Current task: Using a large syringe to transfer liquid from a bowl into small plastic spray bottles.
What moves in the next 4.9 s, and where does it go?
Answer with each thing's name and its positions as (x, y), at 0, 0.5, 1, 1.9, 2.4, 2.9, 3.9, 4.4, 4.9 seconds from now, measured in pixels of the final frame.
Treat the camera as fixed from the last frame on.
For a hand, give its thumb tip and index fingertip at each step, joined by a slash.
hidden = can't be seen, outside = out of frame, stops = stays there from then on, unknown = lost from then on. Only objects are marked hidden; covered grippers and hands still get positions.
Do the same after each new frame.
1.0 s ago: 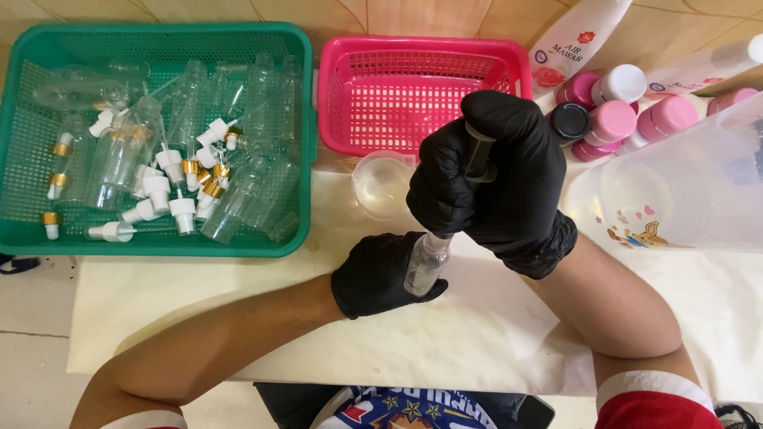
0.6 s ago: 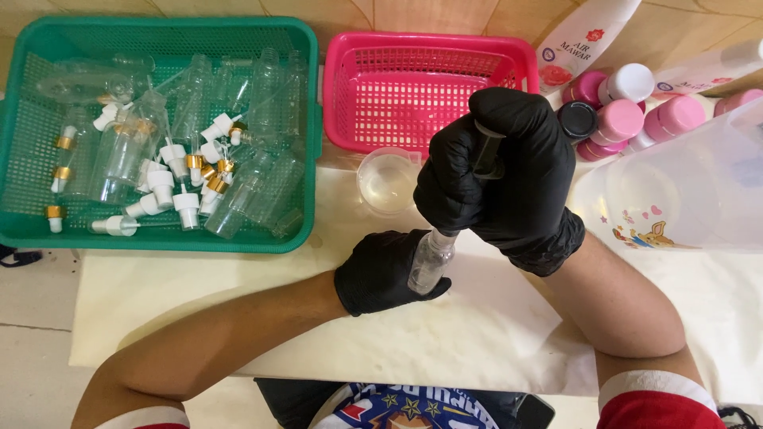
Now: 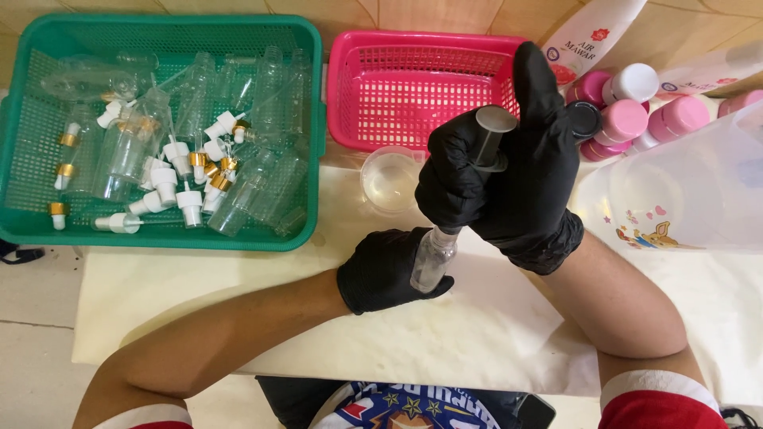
right hand: (532, 60)/(481, 183) (517, 63)/(475, 182) (491, 77)/(472, 183) (477, 105)/(479, 187) (510, 74)/(476, 187) (505, 71)/(476, 190) (471, 107)/(472, 193) (474, 112)/(477, 193) (474, 112)/(479, 191)

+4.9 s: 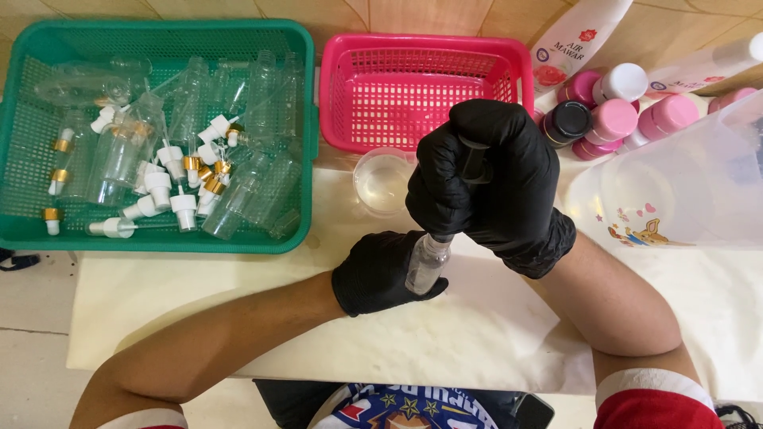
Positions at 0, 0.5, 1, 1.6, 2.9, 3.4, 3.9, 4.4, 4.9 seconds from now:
large plastic syringe: (465, 186) (461, 183) (461, 183) (463, 186) (459, 186) (463, 189) (459, 191) (448, 221) (436, 268)
small clear plastic spray bottle: (427, 266) (426, 263) (427, 264) (427, 266) (426, 265) (427, 266) (426, 264) (413, 261) (407, 275)
left hand: (444, 286)/(425, 254) (444, 284)/(422, 252) (443, 285)/(423, 255) (443, 286)/(423, 257) (443, 284)/(423, 251) (444, 286)/(424, 255) (443, 284)/(424, 254) (438, 274)/(433, 227) (444, 284)/(433, 242)
right hand: (460, 113)/(467, 191) (500, 74)/(460, 192) (458, 116)/(462, 189) (459, 124)/(464, 194) (467, 99)/(460, 191) (452, 128)/(464, 196) (454, 132)/(457, 198) (478, 201)/(475, 215) (440, 254)/(425, 282)

